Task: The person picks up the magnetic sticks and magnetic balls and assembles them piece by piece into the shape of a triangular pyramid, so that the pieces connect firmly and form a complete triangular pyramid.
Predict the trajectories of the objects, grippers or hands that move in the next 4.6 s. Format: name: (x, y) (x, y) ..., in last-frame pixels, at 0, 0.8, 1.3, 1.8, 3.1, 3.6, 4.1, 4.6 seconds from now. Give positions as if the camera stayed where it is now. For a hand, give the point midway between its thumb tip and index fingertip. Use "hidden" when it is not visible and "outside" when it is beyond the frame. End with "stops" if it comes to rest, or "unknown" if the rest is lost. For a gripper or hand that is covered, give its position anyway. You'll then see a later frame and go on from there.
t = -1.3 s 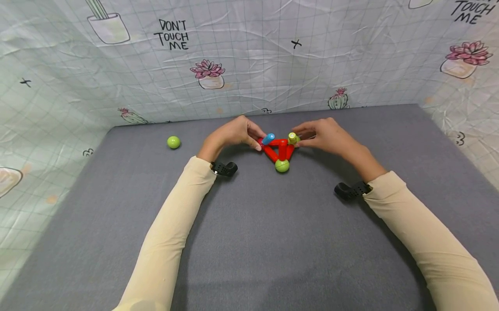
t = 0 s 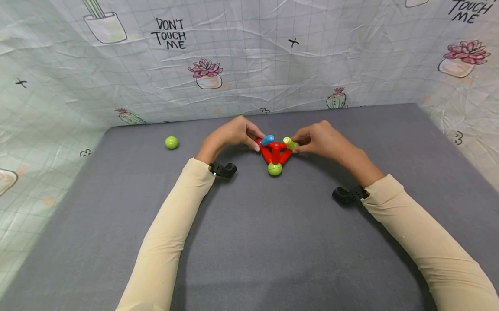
left hand: (261, 145) (268, 150) (272, 150) (263, 139) (206, 118) (166, 136) (170, 139) (170, 144)

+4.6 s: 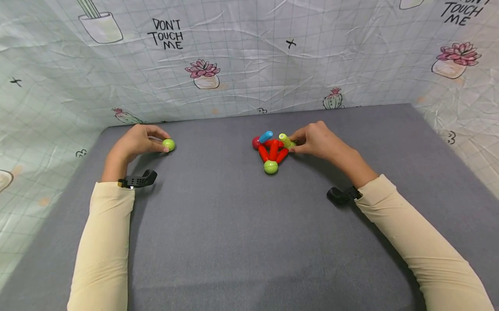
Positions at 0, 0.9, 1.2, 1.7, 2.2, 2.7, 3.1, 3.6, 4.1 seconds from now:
green magnetic ball: (168, 145) (207, 132) (225, 130) (252, 126) (272, 129) (275, 132) (273, 132) (274, 134) (270, 140)
left hand: (167, 145) (206, 132) (225, 130) (253, 127) (272, 129) (276, 132) (275, 133) (275, 133) (255, 164)
right hand: (288, 147) (288, 147) (288, 147) (288, 147) (288, 146) (288, 146) (287, 146) (287, 148) (286, 163)

